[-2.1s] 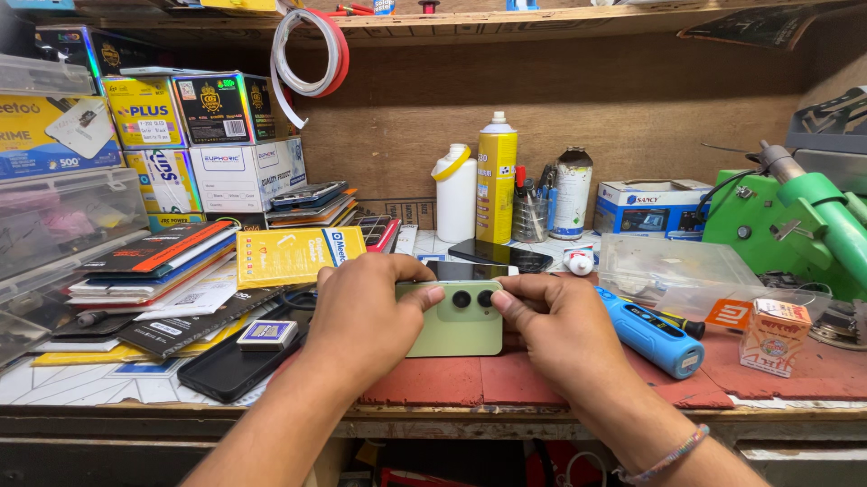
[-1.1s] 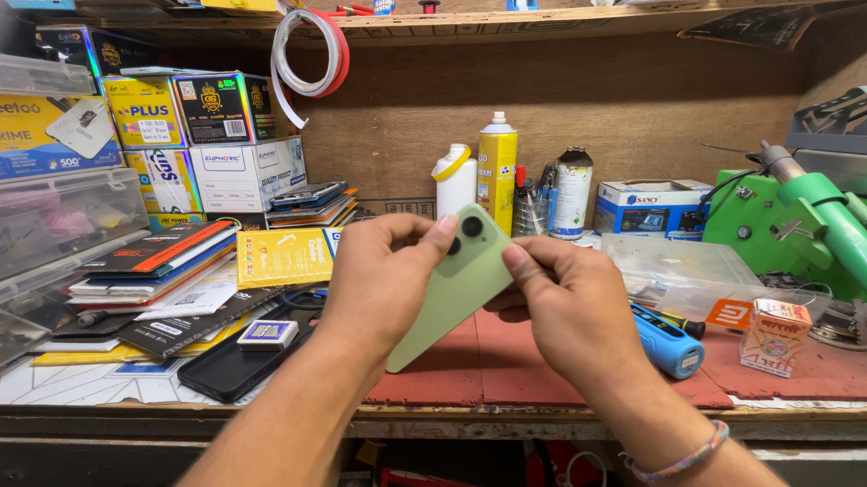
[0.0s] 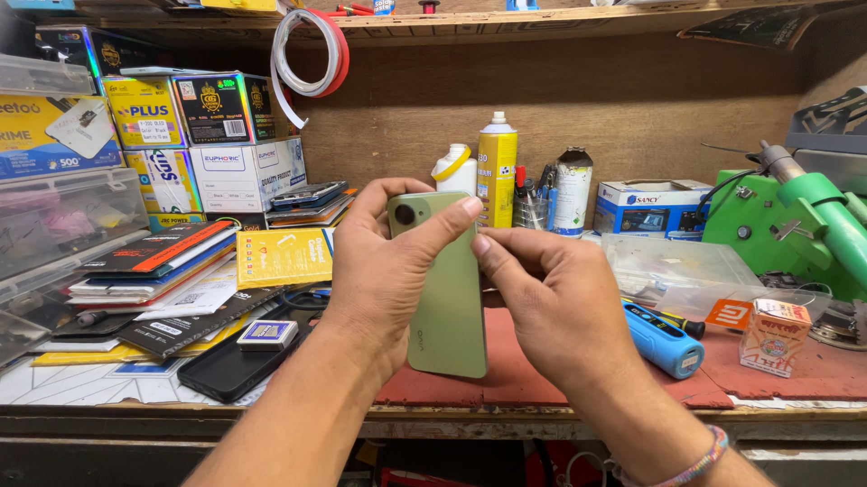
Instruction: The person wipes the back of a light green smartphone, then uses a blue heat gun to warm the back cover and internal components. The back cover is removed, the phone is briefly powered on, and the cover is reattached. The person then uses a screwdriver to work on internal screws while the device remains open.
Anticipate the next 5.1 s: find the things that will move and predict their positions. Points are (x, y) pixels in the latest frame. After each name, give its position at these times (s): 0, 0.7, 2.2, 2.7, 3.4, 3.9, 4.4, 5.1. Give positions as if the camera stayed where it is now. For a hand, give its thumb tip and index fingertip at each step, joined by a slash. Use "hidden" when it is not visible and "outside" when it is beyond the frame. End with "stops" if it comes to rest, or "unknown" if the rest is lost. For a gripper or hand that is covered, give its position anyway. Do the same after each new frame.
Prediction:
light green smartphone: (444, 284) (438, 292) (425, 300) (429, 291) (436, 289) (436, 289) (437, 292) (437, 300)
left hand: (468, 204)/(433, 194) (458, 259)/(383, 236) (398, 276)/(440, 273) (384, 261)/(443, 262) (398, 256)/(441, 265) (391, 259)/(429, 257) (395, 258)/(431, 259) (395, 262)/(441, 264)
right hand: (482, 243)/(462, 240) (482, 283)/(461, 272) (431, 375)/(447, 323) (425, 355)/(470, 259) (457, 316)/(494, 255) (477, 305)/(496, 251) (479, 306)/(495, 251) (470, 309)/(493, 254)

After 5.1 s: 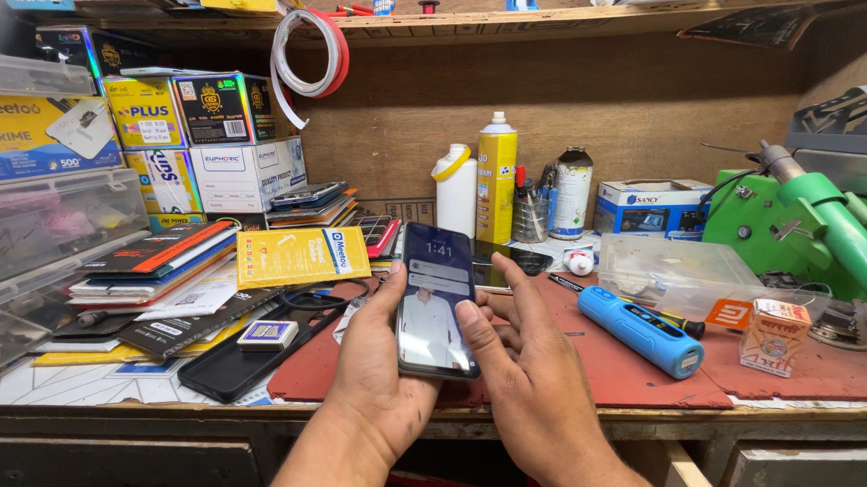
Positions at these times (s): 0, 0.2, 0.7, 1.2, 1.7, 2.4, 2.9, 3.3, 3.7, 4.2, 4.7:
light green smartphone: (436, 300) (436, 302) (425, 279) (448, 282) (450, 283) (451, 281) (454, 275) (455, 277) (457, 278) (450, 280) (450, 286)
left hand: (395, 263)/(441, 265) (393, 265)/(450, 269) (415, 260)/(415, 251) (448, 299)/(417, 240) (450, 300)/(415, 240) (456, 304)/(408, 239) (451, 289)/(408, 243) (449, 287)/(420, 248) (452, 280)/(413, 250) (453, 289)/(407, 242) (451, 287)/(410, 242)
right hand: (469, 310)/(493, 254) (460, 318)/(493, 261) (453, 324)/(465, 276) (471, 311)/(465, 282) (473, 311)/(465, 282) (481, 306)/(470, 281) (478, 311)/(467, 280) (470, 316)/(463, 276) (476, 311)/(463, 281) (474, 309)/(460, 283) (476, 312)/(455, 283)

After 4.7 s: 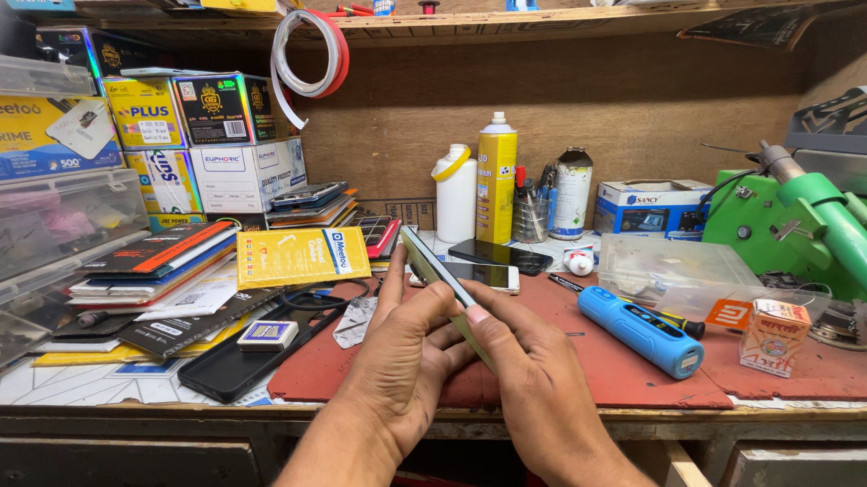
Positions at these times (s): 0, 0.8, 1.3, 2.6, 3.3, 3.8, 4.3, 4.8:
light green smartphone: (450, 285) (473, 285) (497, 293) (515, 275) (485, 282) (493, 283) (501, 277) (499, 271)
phone back cover, green outside and grey inside: (438, 281) (446, 318) (449, 326) (469, 371) stops
left hand: (451, 286)/(410, 241) (427, 300)/(437, 254) (424, 323)/(439, 286) (479, 304)/(434, 250) (455, 280)/(462, 271) (478, 290)/(482, 282) (483, 297)/(496, 286) (491, 303)/(493, 308)
right hand: (476, 311)/(455, 282) (483, 303)/(485, 271) (506, 303)/(528, 271) (541, 281)/(550, 252) (507, 288)/(523, 268) (522, 283)/(536, 272) (528, 283)/(537, 271) (526, 284)/(550, 255)

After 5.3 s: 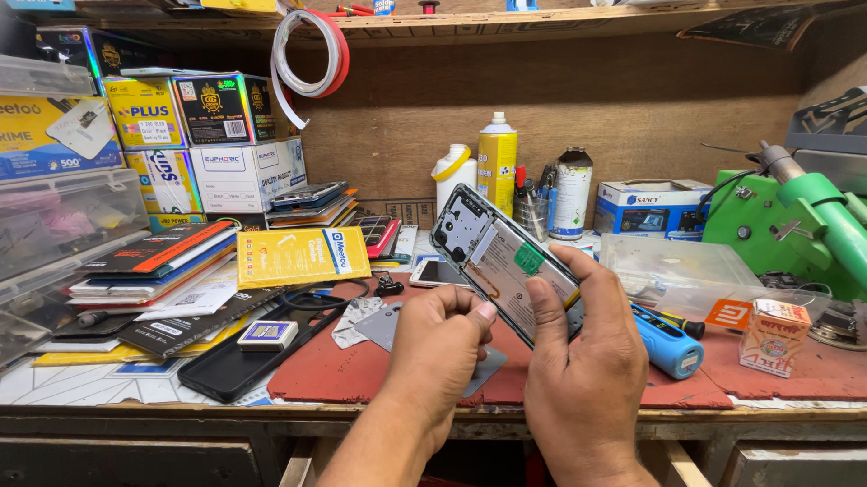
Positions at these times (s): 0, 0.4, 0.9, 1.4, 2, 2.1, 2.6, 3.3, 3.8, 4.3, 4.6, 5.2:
light green smartphone: (508, 266) (528, 258) (508, 265) (494, 276) (472, 273) (471, 271) (448, 255) (354, 276) (387, 282) (402, 281) (389, 280) (395, 288)
phone back cover, green outside and grey inside: (477, 365) (477, 365) (477, 365) (477, 365) (477, 365) (477, 365) (477, 365) (427, 344) (438, 356) (485, 289) (495, 304) (495, 304)
left hand: (491, 304)/(492, 315) (462, 290)/(464, 304) (443, 259)/(476, 303) (493, 297)/(489, 289) (453, 271)/(472, 265) (440, 263)/(466, 263) (411, 258)/(451, 254) (299, 271)/(339, 253) (330, 266)/(367, 254) (397, 282)/(402, 264) (389, 313)/(392, 270) (396, 300)/(405, 280)
right hand: (535, 282)/(558, 252) (560, 271)/(582, 252) (546, 277)/(561, 257) (530, 284)/(552, 269) (473, 327)/(523, 250) (474, 329)/(519, 249) (445, 314)/(487, 250) (418, 371)/(460, 296) (435, 376)/(452, 323) (494, 311)/(496, 252) (629, 211)/(636, 176) (604, 268)/(597, 253)

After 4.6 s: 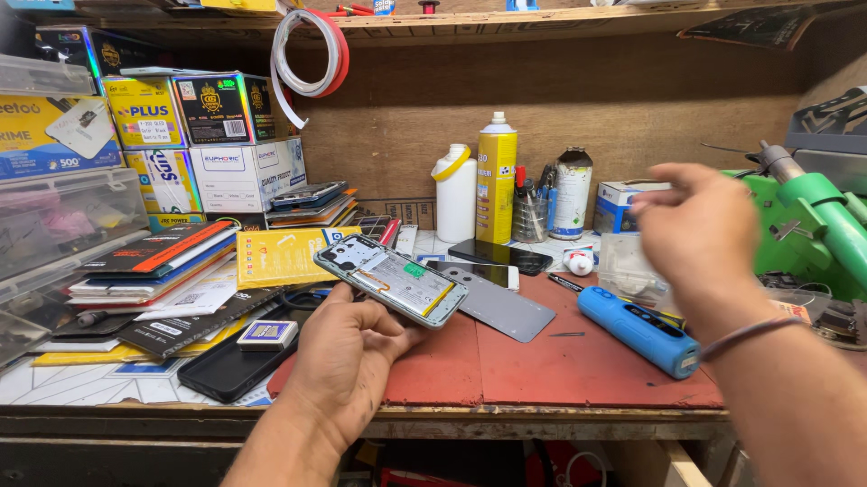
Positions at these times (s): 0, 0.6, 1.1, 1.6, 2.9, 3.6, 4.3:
light green smartphone: (390, 280) (396, 288) (402, 290) (410, 288) (444, 325) (464, 337) (469, 342)
phone back cover, green outside and grey inside: (497, 303) (497, 303) (497, 303) (497, 303) (476, 295) (486, 302) (486, 303)
yellow and black screwdriver: (668, 321) (668, 321) (668, 321) (671, 325) (506, 287) stops
blue cylindrical power tool: (639, 330) (639, 330) (639, 330) (639, 330) (531, 336) hidden hidden
left hand: (390, 314)/(393, 270) (397, 300)/(406, 280) (392, 301)/(410, 281) (403, 306)/(406, 279) (393, 265)/(403, 269) (409, 303)/(407, 270) (415, 298)/(410, 272)
right hand: (630, 211)/(638, 176) (605, 268)/(599, 253) (612, 270)/(614, 261) (646, 305)/(647, 297) (499, 329)/(515, 281) (500, 327)/(501, 275) (509, 320)/(501, 272)

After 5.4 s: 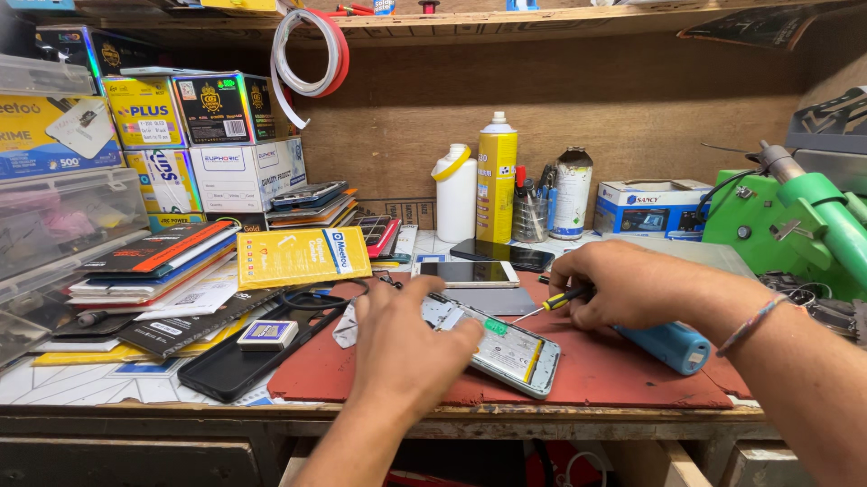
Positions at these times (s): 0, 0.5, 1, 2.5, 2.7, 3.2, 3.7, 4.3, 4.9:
yellow and black screwdriver: (557, 300) (556, 297) (539, 248) (479, 277) (479, 277) (459, 271) (464, 271) stops
blue cylindrical power tool: (661, 341) (659, 343) (637, 329) stops
left hand: (474, 326)/(435, 282) (539, 409)/(469, 294) (543, 389)/(456, 285) (443, 317)/(441, 311) (440, 307)/(438, 306) (438, 311)/(438, 302) (437, 314)/(432, 306) (417, 306)/(416, 301) (428, 309)/(417, 305)
right hand: (573, 323)/(558, 295) (562, 319)/(560, 290) (534, 254)/(534, 236) (472, 253)/(480, 206) (474, 256)/(480, 208) (441, 266)/(438, 212) (452, 270)/(453, 207) (452, 278)/(457, 209) (454, 277)/(458, 205)

